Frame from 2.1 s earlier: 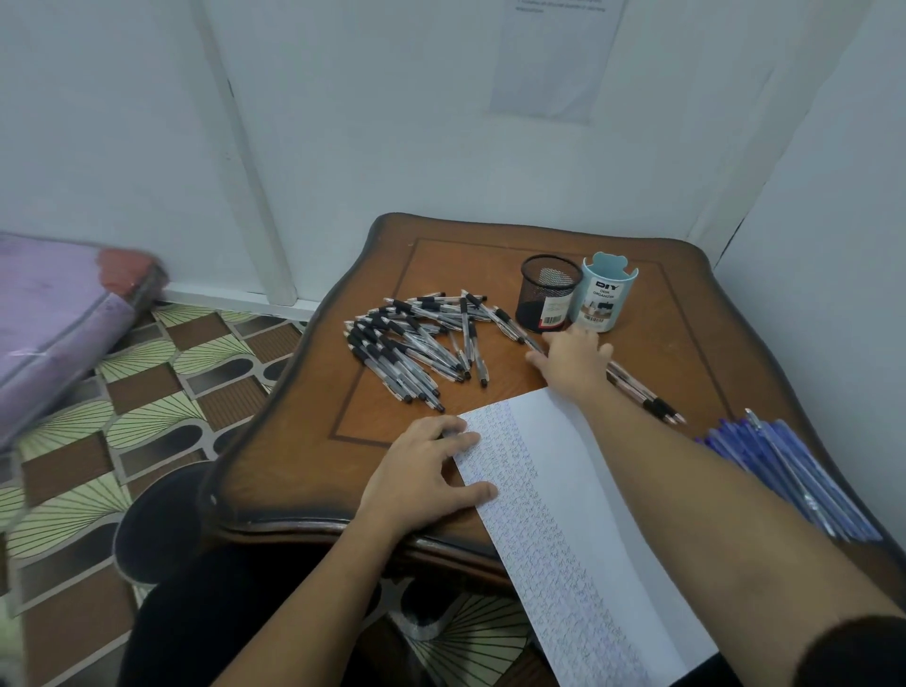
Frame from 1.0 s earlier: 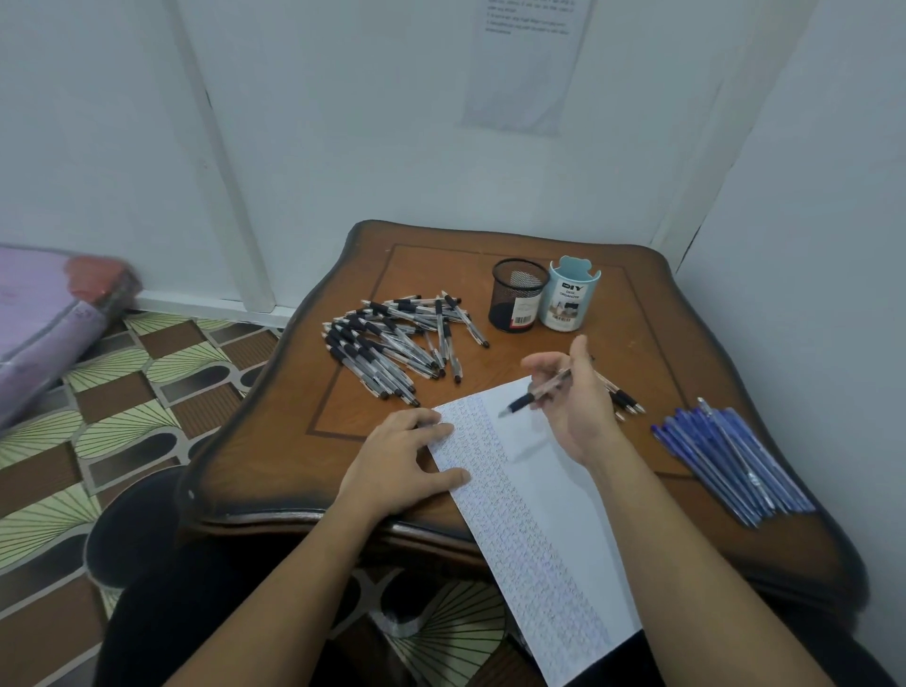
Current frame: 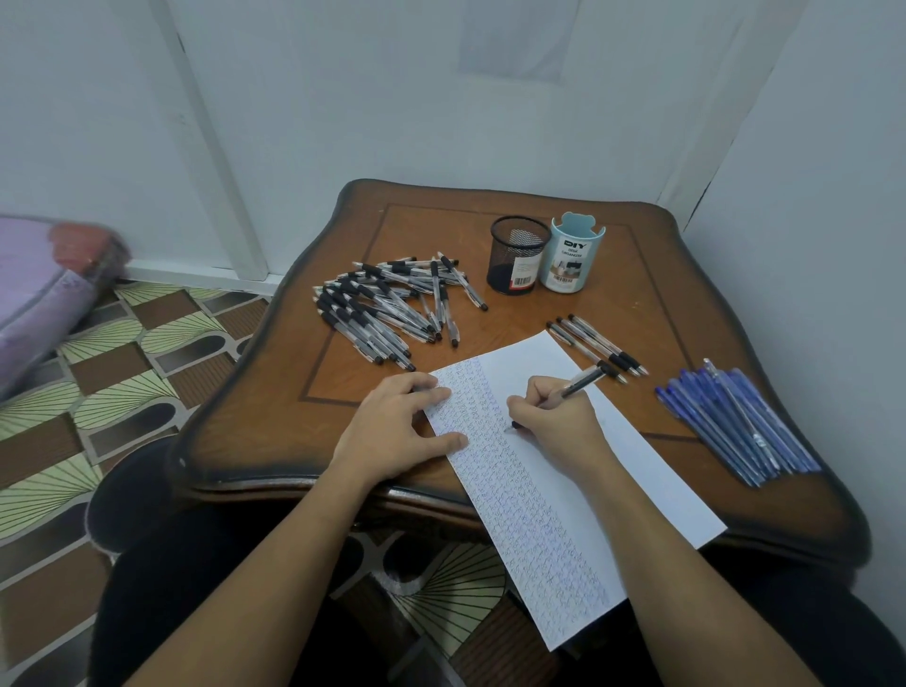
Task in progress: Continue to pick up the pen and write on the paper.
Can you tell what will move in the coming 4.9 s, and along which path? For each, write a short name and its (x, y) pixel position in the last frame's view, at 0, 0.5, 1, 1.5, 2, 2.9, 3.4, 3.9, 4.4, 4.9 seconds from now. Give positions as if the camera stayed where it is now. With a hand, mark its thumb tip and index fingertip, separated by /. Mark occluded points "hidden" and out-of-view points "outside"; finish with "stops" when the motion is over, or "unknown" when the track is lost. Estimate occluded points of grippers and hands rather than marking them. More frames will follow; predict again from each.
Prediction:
clear pen with black grip: (558, 397) (558, 398) (560, 399) (560, 398) (564, 398) (563, 386) (596, 340) hidden hidden hidden
clear pen with black grip: (450, 320) (450, 320) (450, 320) (450, 320) (450, 320) (450, 320) (450, 320) (448, 314) (568, 322) (573, 350)
right hand: (509, 400)/(528, 423) (510, 402)/(532, 424) (513, 399)/(534, 423) (515, 400)/(535, 422) (519, 400)/(543, 420) (556, 359)/(532, 360) (589, 331)/(585, 329) (448, 332)/(461, 331) (586, 263)/(586, 244) (604, 308)/(544, 336)

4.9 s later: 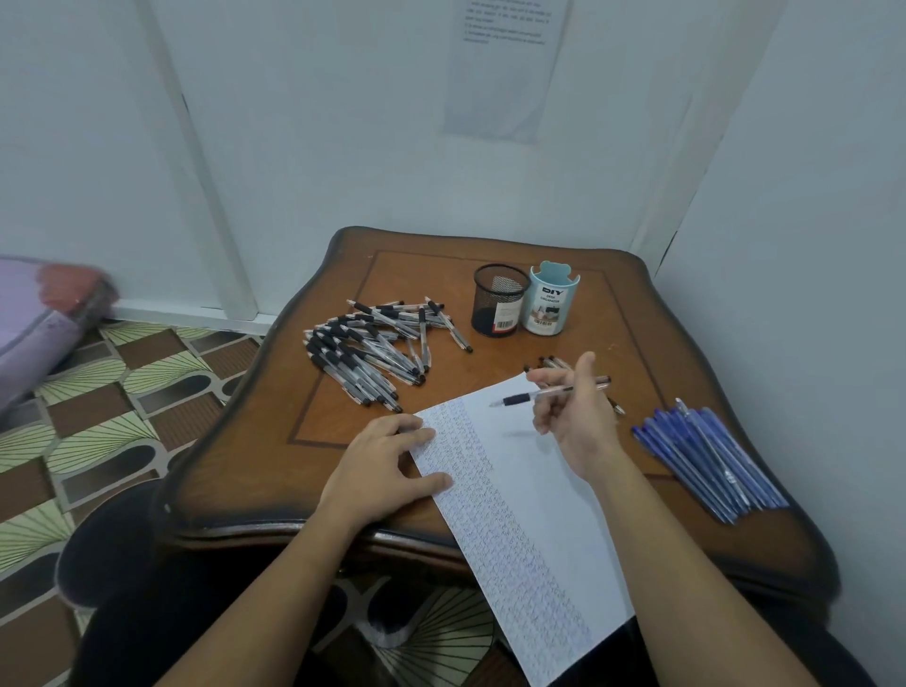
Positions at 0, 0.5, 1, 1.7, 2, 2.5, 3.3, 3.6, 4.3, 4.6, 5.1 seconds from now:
clear pen with black grip: (552, 392) (548, 443) (542, 443) (543, 443) (544, 443) (547, 442) (547, 441) (553, 425) hidden hidden hidden
clear pen with black grip: (453, 330) (453, 330) (453, 330) (453, 330) (453, 330) (453, 330) (453, 330) (453, 330) (453, 330) (451, 330) (492, 323)
right hand: (579, 353)/(525, 379) (499, 428)/(510, 453) (499, 443)/(516, 462) (502, 442)/(524, 464) (504, 441)/(523, 462) (506, 440)/(522, 461) (549, 393)/(529, 410) (546, 388)/(529, 399) (533, 353)/(528, 350) (454, 342)/(465, 334) (512, 293)/(507, 295)

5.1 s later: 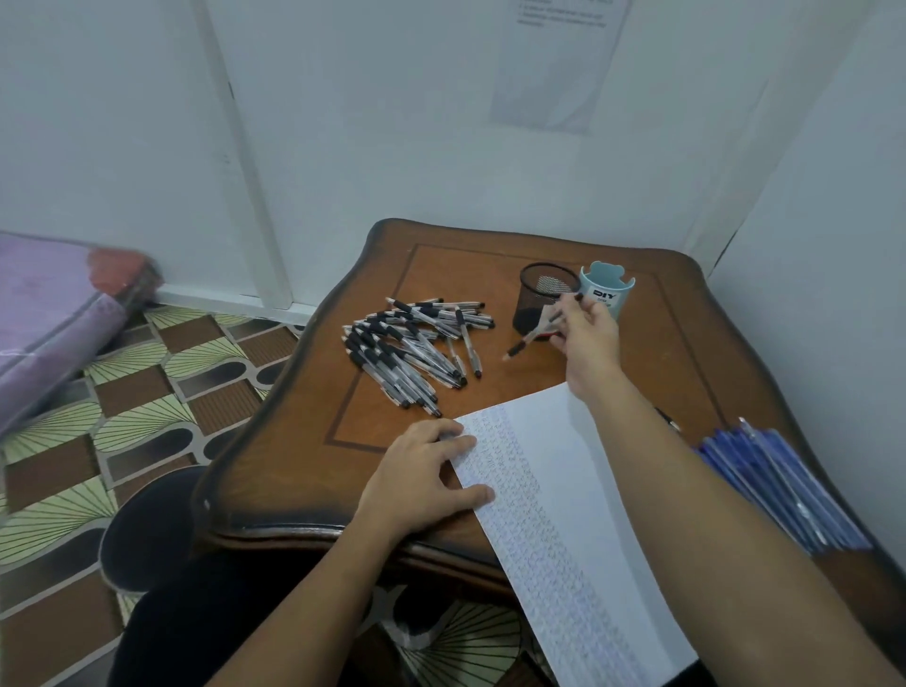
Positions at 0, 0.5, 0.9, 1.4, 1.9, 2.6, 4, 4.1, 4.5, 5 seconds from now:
clear pen with black grip: (542, 327) (601, 393) (611, 439) (608, 469) (609, 468) (607, 469) (609, 457) (608, 452) (630, 387) hidden
right hand: (566, 296)/(560, 298) (597, 335)/(571, 352) (573, 410)/(576, 428) (553, 460)/(574, 487) (554, 463)/(580, 488) (554, 461)/(577, 485) (604, 406)/(583, 432) (594, 411)/(570, 420) (622, 384)/(610, 357) (474, 359)/(484, 361)

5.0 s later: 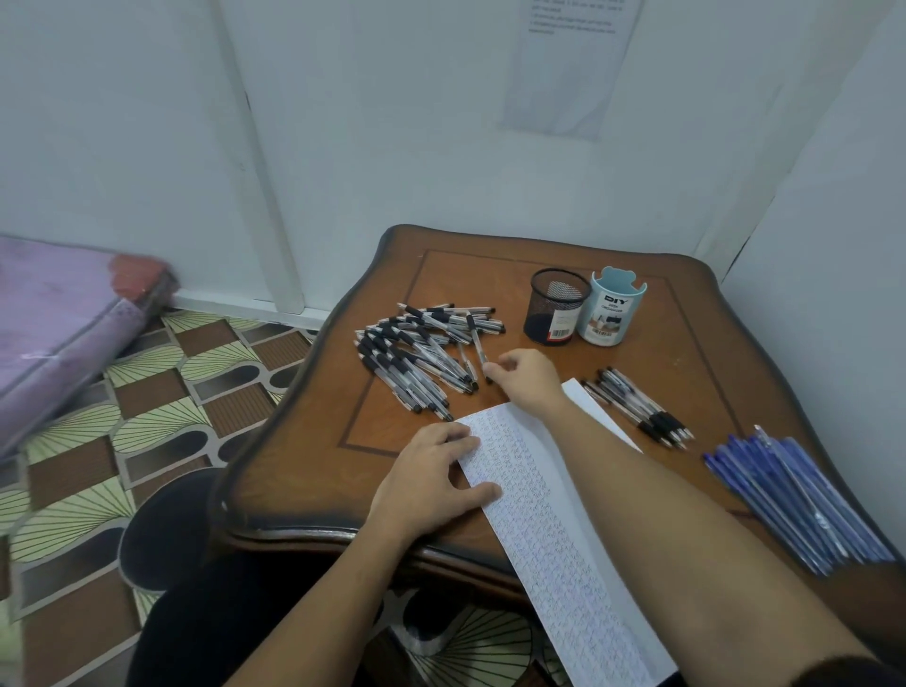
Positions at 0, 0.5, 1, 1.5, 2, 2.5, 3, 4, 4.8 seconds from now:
clear pen with black grip: (480, 350) (526, 328) (607, 399) (635, 448) (620, 474) (618, 473) (618, 474) (620, 473) (618, 455)
right hand: (484, 364)/(494, 366) (555, 319)/(558, 319) (605, 320)/(609, 338) (595, 414)/(602, 442) (561, 464)/(587, 489) (563, 466)/(590, 490) (561, 464)/(587, 489) (568, 460)/(591, 485) (608, 412)/(591, 430)

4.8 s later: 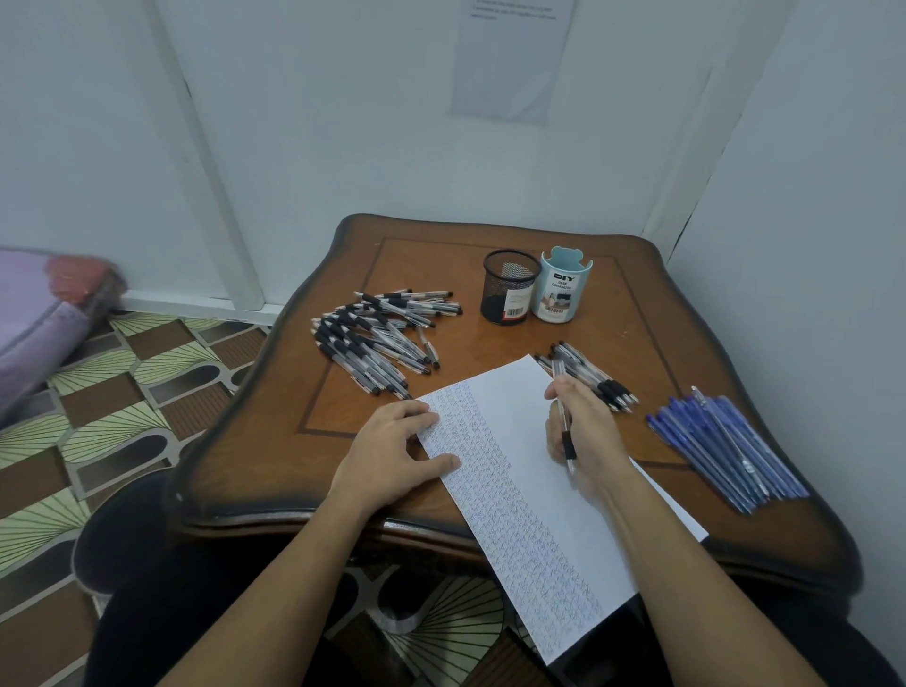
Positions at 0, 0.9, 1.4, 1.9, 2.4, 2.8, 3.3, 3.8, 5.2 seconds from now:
clear pen with black grip: (426, 344) (426, 344) (443, 335) (563, 360) (550, 384) (574, 435) (564, 436) (569, 437) (593, 426)
right hand: (556, 381)/(541, 399) (464, 355)/(465, 357) (466, 333)/(466, 344) (572, 294)/(564, 301) (569, 356)/(530, 384) (516, 416)/(527, 442) (515, 437)/(536, 460) (523, 435)/(545, 455) (549, 409)/(552, 436)

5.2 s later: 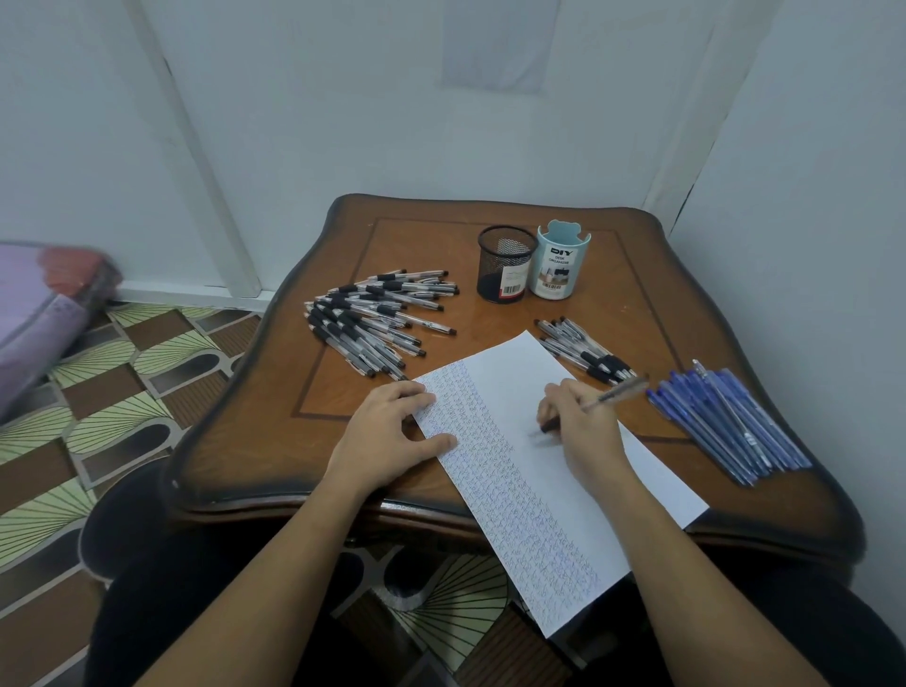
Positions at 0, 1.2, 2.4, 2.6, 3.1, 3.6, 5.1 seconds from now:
clear pen with black grip: (592, 402) (586, 335) hidden hidden hidden hidden hidden
clear pen with black grip: (425, 323) (425, 323) (541, 346) (561, 359) (557, 400) (566, 416) (568, 415)
right hand: (546, 387)/(550, 414) (580, 323)/(577, 325) (544, 273)/(540, 284) (559, 301)/(533, 316) (519, 382)/(519, 399) (523, 418)/(546, 434) (528, 419)/(553, 435)

